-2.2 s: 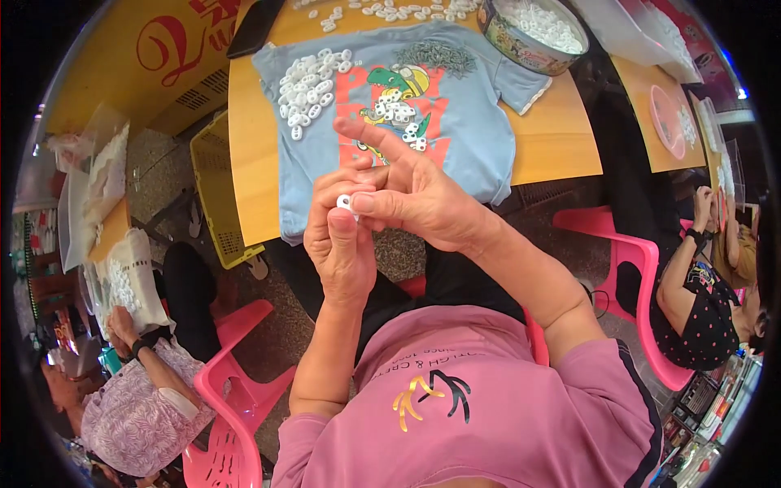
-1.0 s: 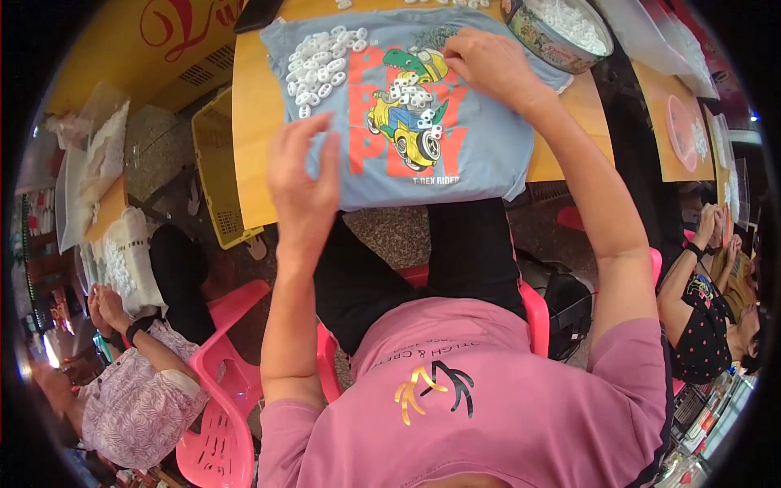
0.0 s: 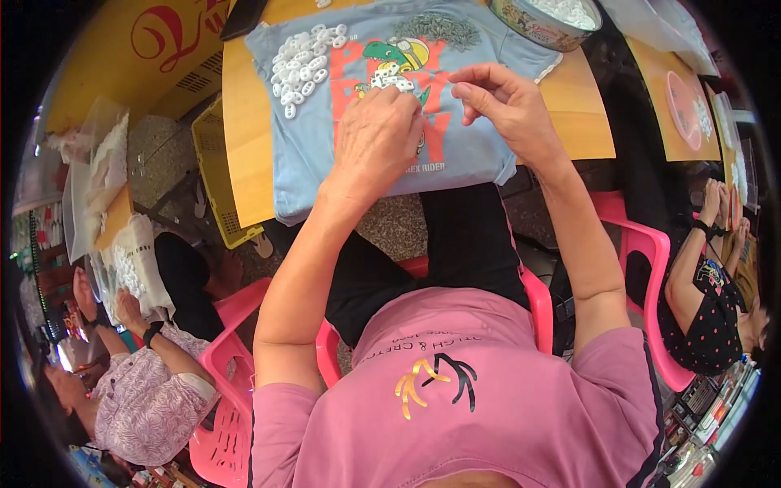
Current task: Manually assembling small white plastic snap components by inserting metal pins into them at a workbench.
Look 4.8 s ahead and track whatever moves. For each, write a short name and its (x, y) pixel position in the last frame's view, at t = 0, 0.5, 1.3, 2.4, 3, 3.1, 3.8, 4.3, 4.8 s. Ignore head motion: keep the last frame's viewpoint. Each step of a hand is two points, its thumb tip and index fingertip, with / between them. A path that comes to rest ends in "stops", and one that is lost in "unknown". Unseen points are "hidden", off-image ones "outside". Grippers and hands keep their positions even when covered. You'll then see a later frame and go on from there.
small white two-hole plastic insert: (414, 114) (413, 107) (415, 124) (423, 134) (408, 133) (410, 132) (397, 129) (405, 144) (403, 127)
small metal pin: (447, 81) (422, 105) (427, 118) (432, 128) (417, 126) (417, 125) hidden hidden hidden
left hand: (418, 119)/(408, 115) (412, 107)/(415, 107) (418, 124)/(418, 122) (427, 132)/(425, 137) (410, 130)/(411, 129) (407, 131)/(410, 128) (392, 128)/(398, 130) (403, 145)/(406, 150) (404, 134)/(406, 136)
right hand: (459, 90)/(449, 82) (430, 108)/(425, 98) (442, 106)/(433, 107) (437, 112)/(429, 117) (422, 118)/(419, 125) (422, 120)/(421, 125) (424, 118)/(428, 111) (417, 139)/(428, 128) (411, 123)/(416, 128)

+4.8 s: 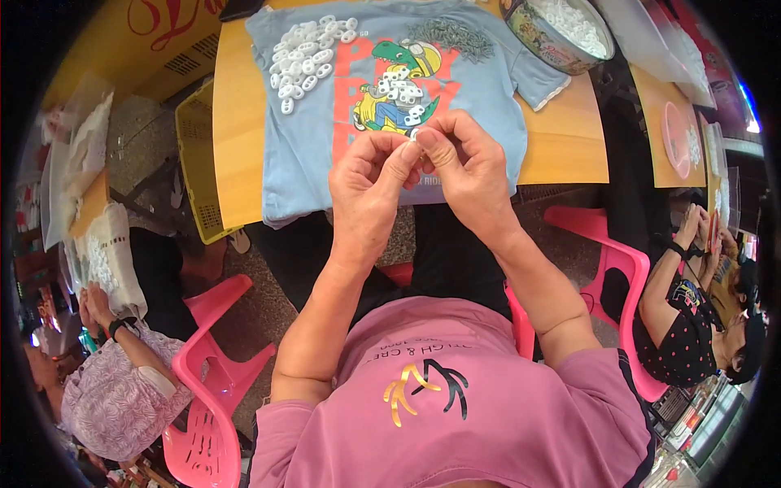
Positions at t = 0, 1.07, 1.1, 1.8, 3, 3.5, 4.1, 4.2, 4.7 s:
small white two-hole plastic insert: (414, 138) (356, 131) (357, 130) (356, 126) (359, 161) (377, 158) (386, 155) (385, 153) (373, 151)
white oval plastic snap shell: hidden (347, 39) (347, 39) (347, 40) (382, 132) (393, 142) (392, 146) (390, 144) (374, 144)
left hand: (413, 145)/(413, 146) (348, 136)/(351, 135) (349, 135)/(352, 135) (349, 128)/(353, 131) (353, 171)/(354, 158) (372, 165)/(374, 156) (385, 162)/(385, 159) (382, 161)/(383, 158) (370, 157)/(371, 154)
right hand: (421, 134)/(424, 139) (355, 40)/(355, 30) (355, 40)/(355, 30) (351, 41)/(352, 28) (405, 129)/(375, 110) (418, 143)/(391, 121) (414, 147)/(396, 125) (411, 151)/(394, 127) (391, 151)/(379, 129)

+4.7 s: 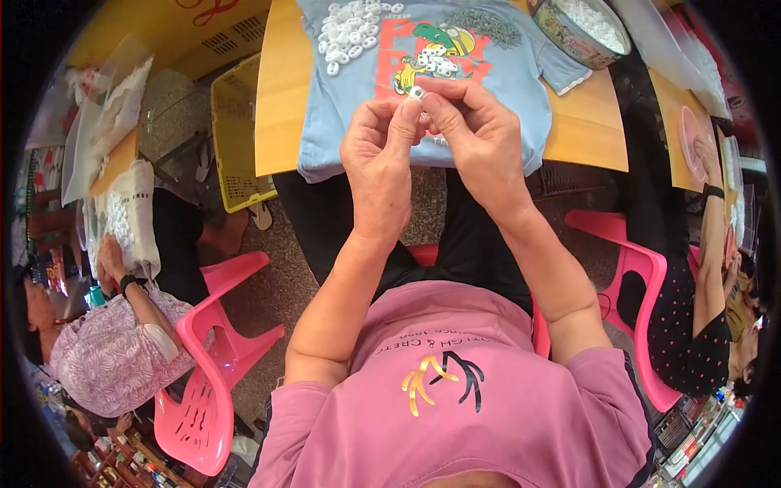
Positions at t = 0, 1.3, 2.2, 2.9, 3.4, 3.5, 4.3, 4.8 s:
white oval plastic snap shell: (416, 94) (270, 99) hidden hidden hidden hidden hidden hidden
small metal pin: hidden hidden hidden hidden (450, 23) (459, 28) (472, 57) (451, 58)
left hand: (412, 103)/(412, 105) (280, 98)/(279, 81) (385, 109)/(375, 79) (383, 115)/(377, 87) (382, 112)/(381, 92) (384, 107)/(384, 89) (419, 63)/(418, 55) (438, 58)/(441, 61)
right hand: (431, 101)/(421, 83) (429, 73)/(422, 52) (443, 23)/(447, 20) (439, 21)/(440, 18) (457, 22)/(461, 22) (464, 26)/(463, 27) (485, 63)/(476, 58) (464, 60)/(455, 54)

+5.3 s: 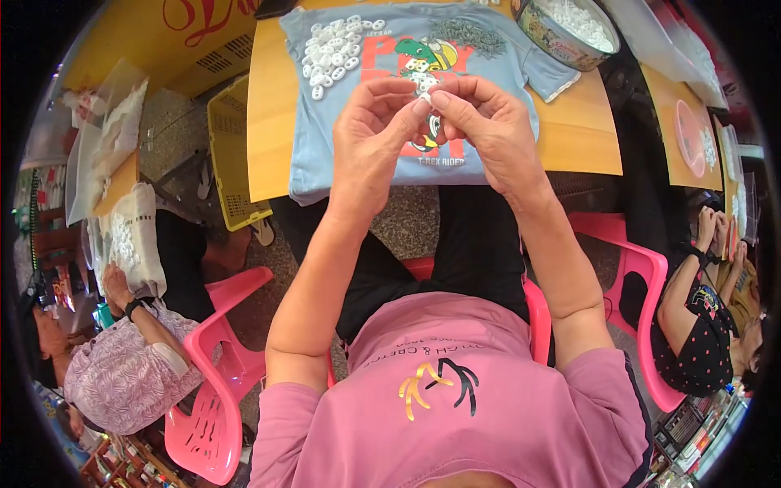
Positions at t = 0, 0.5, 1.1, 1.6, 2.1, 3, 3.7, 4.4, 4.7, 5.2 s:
small metal pin: (431, 96) hidden hidden hidden (447, 122) (446, 125) hidden hidden hidden hidden
small white two-hole plastic insert: (425, 99) (442, 112) (431, 118) (431, 122) (441, 126) (440, 127) (433, 125) (428, 134) (429, 132) (396, 116)
left hand: (423, 102)/(421, 93) (433, 120)/(429, 101) (433, 120)/(435, 114) (430, 125)/(431, 121) (438, 128)/(438, 125) (439, 130)/(436, 126) (433, 129)/(432, 130) (426, 139)/(424, 139) (430, 139)/(427, 141) (396, 121)/(396, 119)
right hand: (442, 96)/(433, 90) (455, 102)/(440, 102) (447, 121)/(442, 112) (454, 119)/(451, 115) (460, 109)/(450, 115) (456, 113)/(446, 120) (443, 116)/(439, 122) (440, 130)/(448, 124) (434, 124)/(438, 129) (436, 47)/(438, 48)

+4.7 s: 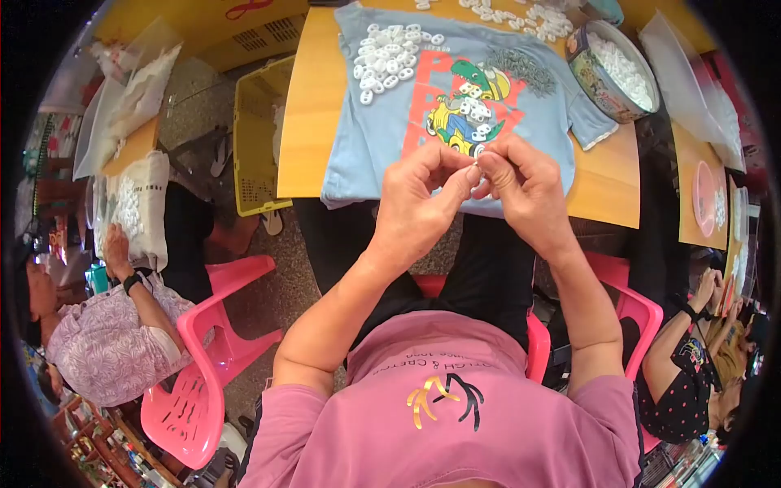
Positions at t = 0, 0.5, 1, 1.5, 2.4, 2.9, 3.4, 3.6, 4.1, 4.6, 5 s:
small white two-hole plastic insert: (476, 163) (442, 138) (443, 145) (440, 141) (449, 130) (448, 135) (449, 136) (454, 136) (455, 138) hidden hidden
white oval plastic snap shell: hidden hidden hidden hidden (454, 114) (467, 119) (463, 123) (457, 127) (457, 129) (421, 165) (395, 172)
left hand: (476, 171)/(471, 171) (442, 144)/(441, 141) (440, 152)/(439, 144) (438, 148)/(437, 140) (449, 133)/(446, 132) (449, 140)/(445, 139) (449, 139)/(447, 139) (453, 139)/(451, 140) (454, 145)/(452, 136) (423, 180)/(446, 149) (403, 187)/(418, 165)
right hand: (483, 156)/(483, 161) (491, 75)/(491, 76) (411, 77)/(410, 69) (417, 78)/(409, 69) (470, 117)/(460, 108) (482, 130)/(474, 116) (474, 135)/(472, 121) (470, 139)/(469, 128) (477, 136)/(469, 127) (449, 167)/(448, 125) (423, 175)/(416, 115)

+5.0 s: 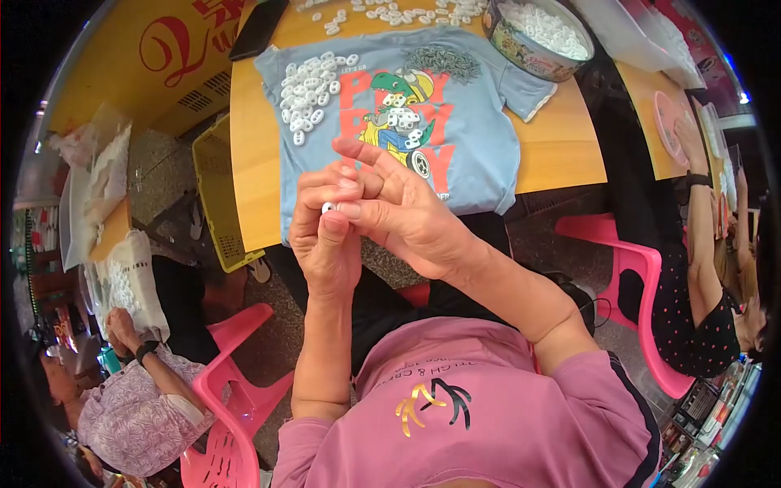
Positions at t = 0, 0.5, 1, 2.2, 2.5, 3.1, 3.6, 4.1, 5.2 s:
white oval plastic snap shell: (330, 209) (204, 188) hidden hidden hidden hidden hidden hidden hidden
small white two-hole plastic insert: hidden hidden hidden (400, 159) (403, 159) (391, 150) (402, 149) (403, 156) (422, 168)
small metal pin: hidden hidden hidden hidden hidden (443, 67) (409, 141) (409, 150) hidden
left hand: (336, 222)/(350, 195) (215, 187)/(208, 173) (301, 179)/(291, 156) (395, 161)/(398, 151) (395, 162)/(398, 152) (389, 150)/(390, 144) (397, 153)/(400, 148) (400, 165)/(400, 156) (420, 176)/(420, 173)
right hand: (352, 205)/(340, 147) (417, 119)/(411, 110) (426, 117)/(424, 110) (473, 93)/(469, 84) (460, 80)/(457, 74) (456, 77)/(447, 66) (421, 135)/(410, 135) (421, 141)/(409, 145) (434, 165)/(440, 152)

